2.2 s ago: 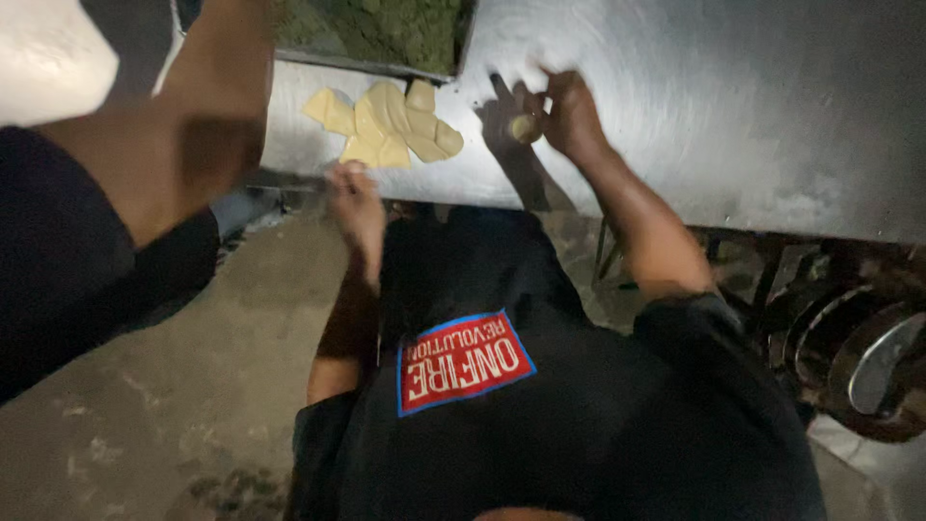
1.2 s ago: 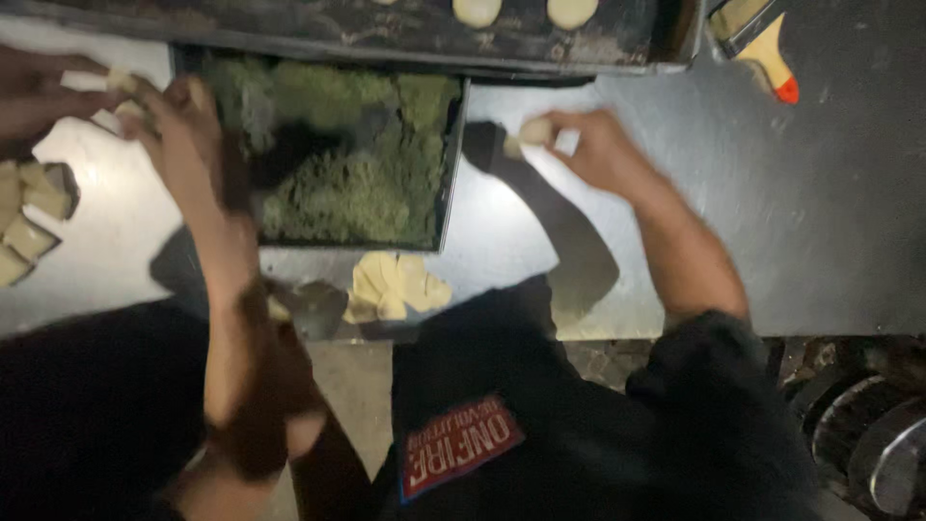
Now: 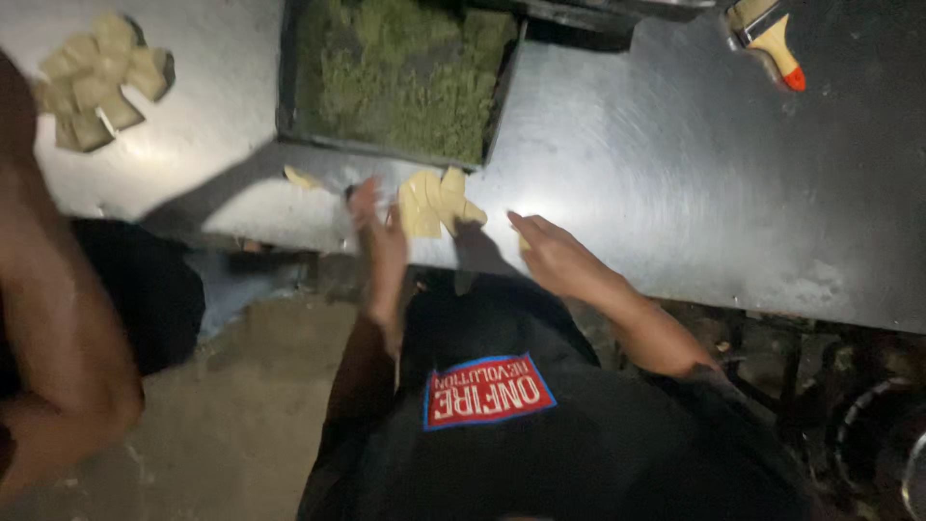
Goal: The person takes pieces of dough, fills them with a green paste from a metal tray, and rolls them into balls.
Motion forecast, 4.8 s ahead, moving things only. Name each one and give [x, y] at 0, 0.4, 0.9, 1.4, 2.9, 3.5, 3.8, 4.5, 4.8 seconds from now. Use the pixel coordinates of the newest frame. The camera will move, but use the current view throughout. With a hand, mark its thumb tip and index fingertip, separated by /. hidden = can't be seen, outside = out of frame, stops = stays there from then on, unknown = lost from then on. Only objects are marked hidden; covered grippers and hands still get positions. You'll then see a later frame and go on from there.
pale dough piece: [522, 240] [424, 203] [423, 83] [385, 168] [397, 128] [393, 110] [395, 118] [395, 128] [416, 154]
left hand: [392, 199]/[377, 181] [378, 186]/[409, 189] [385, 115]/[418, 108] [385, 175]/[377, 166] [383, 128]/[392, 111] [379, 112]/[408, 101] [392, 124]/[397, 93] [384, 126]/[387, 118] [390, 135]/[400, 139]
right hand: [519, 250]/[506, 215] [414, 203]/[430, 191] [421, 131]/[424, 114] [424, 5]/outside [417, 108]/[400, 93] [404, 136]/[401, 125] [406, 133]/[412, 101] [417, 145]/[404, 120] [421, 147]/[417, 129]

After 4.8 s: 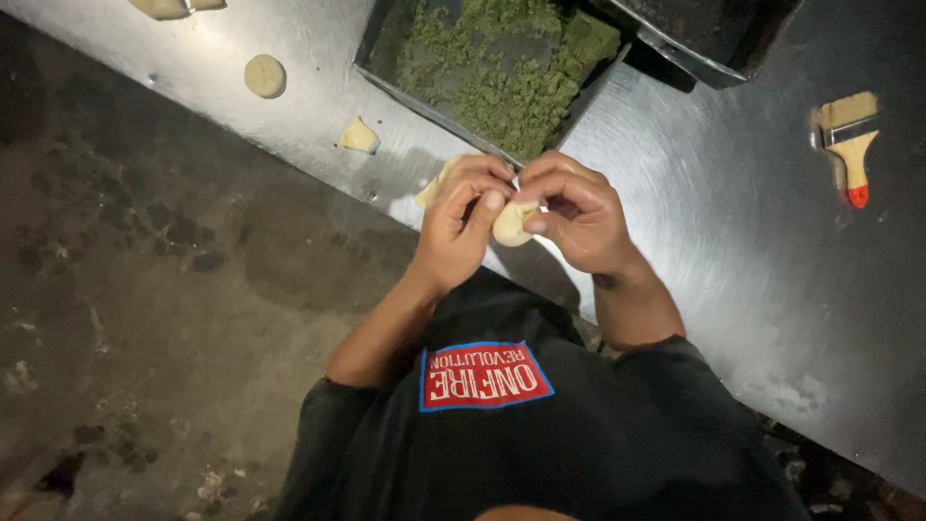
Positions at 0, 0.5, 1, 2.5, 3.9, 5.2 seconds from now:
pale dough piece: [514, 221] [500, 218] [556, 218] hidden hidden hidden
pale dough piece: [359, 136] [359, 136] [359, 136] [388, 175] [407, 155] [489, 107]
left hand: [493, 190]/[498, 194] [472, 151]/[498, 188] [518, 199]/[523, 210] [382, 183]/[375, 165] [404, 153]/[409, 143] [467, 89]/[495, 91]
right hand: [522, 217]/[525, 197] [506, 232]/[513, 194] [566, 223]/[561, 218] [677, 54]/[676, 36] [540, 19]/outside [503, 116]/[497, 101]

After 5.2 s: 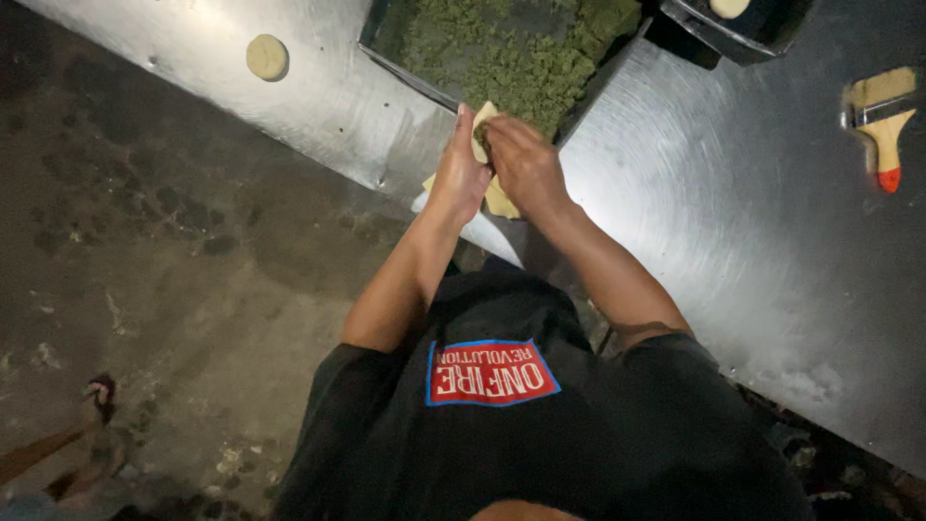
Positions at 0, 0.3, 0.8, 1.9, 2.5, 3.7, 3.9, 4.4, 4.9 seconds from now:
pale dough piece: [483, 130] [487, 116] [482, 125] [531, 127] [520, 193] [583, 229] [577, 230] [566, 234] hidden
pale dough piece: hidden hidden hidden hidden hidden [442, 202] [442, 202] [425, 230] [415, 202]
left hand: [460, 113]/[491, 112] [475, 122]/[488, 113] [458, 110]/[491, 98] [507, 152]/[501, 103] [504, 151]/[515, 162] [424, 196]/[418, 189] [431, 187]/[416, 175] [413, 228]/[405, 223] [353, 112]/[353, 106]
right hand: [496, 143]/[490, 128] [498, 168]/[484, 136] [481, 142]/[481, 139] [546, 135]/[550, 123] [522, 169]/[536, 164] [597, 199]/[611, 175] [554, 182]/[581, 156] [578, 231]/[581, 212] [627, 21]/outside

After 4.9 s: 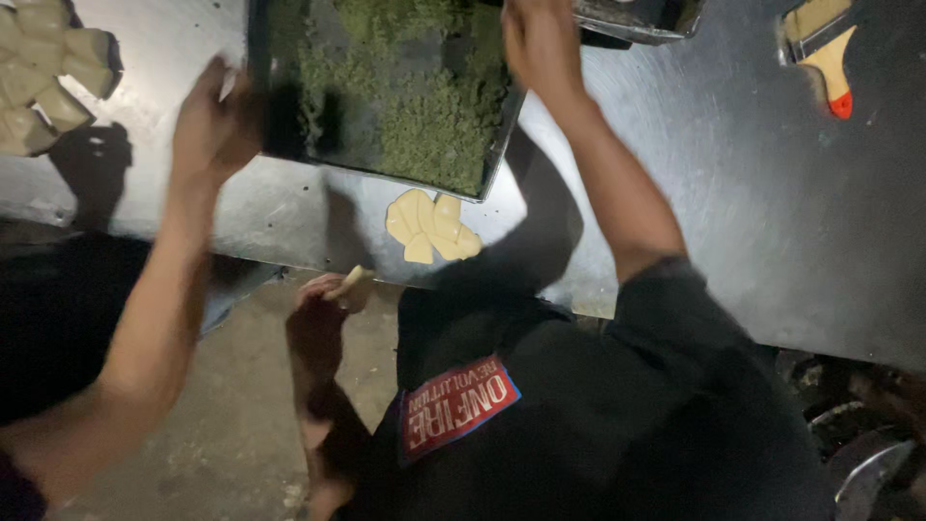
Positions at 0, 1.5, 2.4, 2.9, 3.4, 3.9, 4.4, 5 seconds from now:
pale dough piece: [350, 285] [369, 222] [370, 195] [389, 110] [403, 102] [397, 135] [410, 157] [435, 153]
left hand: [257, 223]/[256, 216] [357, 208]/[367, 198] [348, 189]/[363, 175] [351, 106]/[389, 92] [382, 118]/[403, 96] [370, 129]/[403, 110] [402, 165]/[406, 122] [405, 213]/[389, 168]
right hand: [506, 48]/[495, 21] [404, 8]/outside [423, 25]/[418, 17] [411, 114]/[402, 101] [436, 180]/[399, 129] [408, 161]/[403, 148] [426, 183]/[422, 140] [440, 175]/[437, 164]

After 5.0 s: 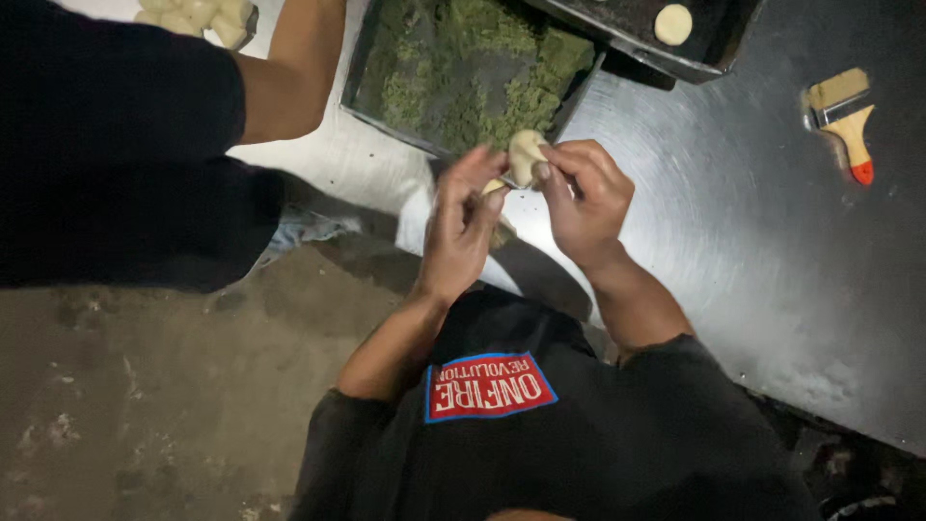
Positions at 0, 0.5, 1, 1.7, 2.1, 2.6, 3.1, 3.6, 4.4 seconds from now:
pale dough piece: [527, 155] [511, 245] [516, 265] [561, 245] [554, 225] [544, 200] hidden hidden hidden
pale dough piece: hidden hidden hidden [452, 236] [452, 236] [465, 235] [434, 235] [503, 159] [427, 174]
left hand: [493, 201]/[483, 161] [488, 220]/[495, 217] [493, 201]/[526, 218] [436, 243]/[434, 236] [437, 228]/[436, 233] [461, 235]/[451, 229] [435, 242]/[428, 223] [473, 137]/[478, 151] [424, 160]/[433, 158]
right hand: [535, 169]/[536, 158] [515, 246]/[524, 230] [524, 282]/[529, 255] [571, 227]/[578, 212] [526, 199]/[546, 169] [549, 200]/[544, 188] [516, 59]/[513, 27] [484, 145]/[503, 142] [529, 20]/outside

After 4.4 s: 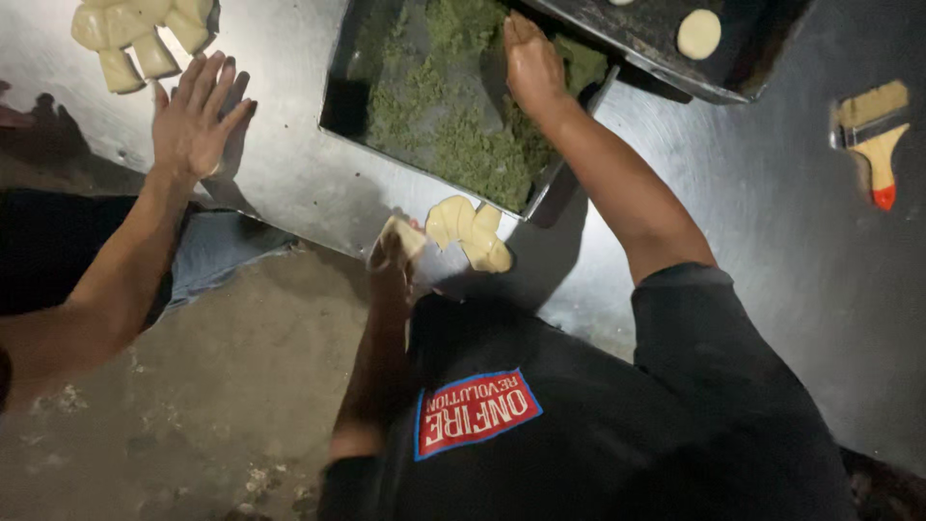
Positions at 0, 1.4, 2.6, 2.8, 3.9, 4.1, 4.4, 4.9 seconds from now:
pale dough piece: [401, 242] [456, 174] [491, 196] [516, 217] [523, 266] [531, 252] [570, 245] [569, 258]
left hand: [397, 230]/[408, 221] [447, 171]/[460, 153] [495, 257]/[473, 198] [486, 250]/[480, 214] [501, 207]/[538, 231] [523, 215]/[548, 238] [445, 241]/[447, 235] [445, 193]/[423, 185]
right hand: [521, 54]/[509, 17] [490, 199]/[484, 170] [498, 228]/[505, 218] [526, 239]/[528, 218] [536, 290]/[531, 272] [560, 276]/[547, 264] [580, 239]/[579, 237] [562, 207]/[585, 175]

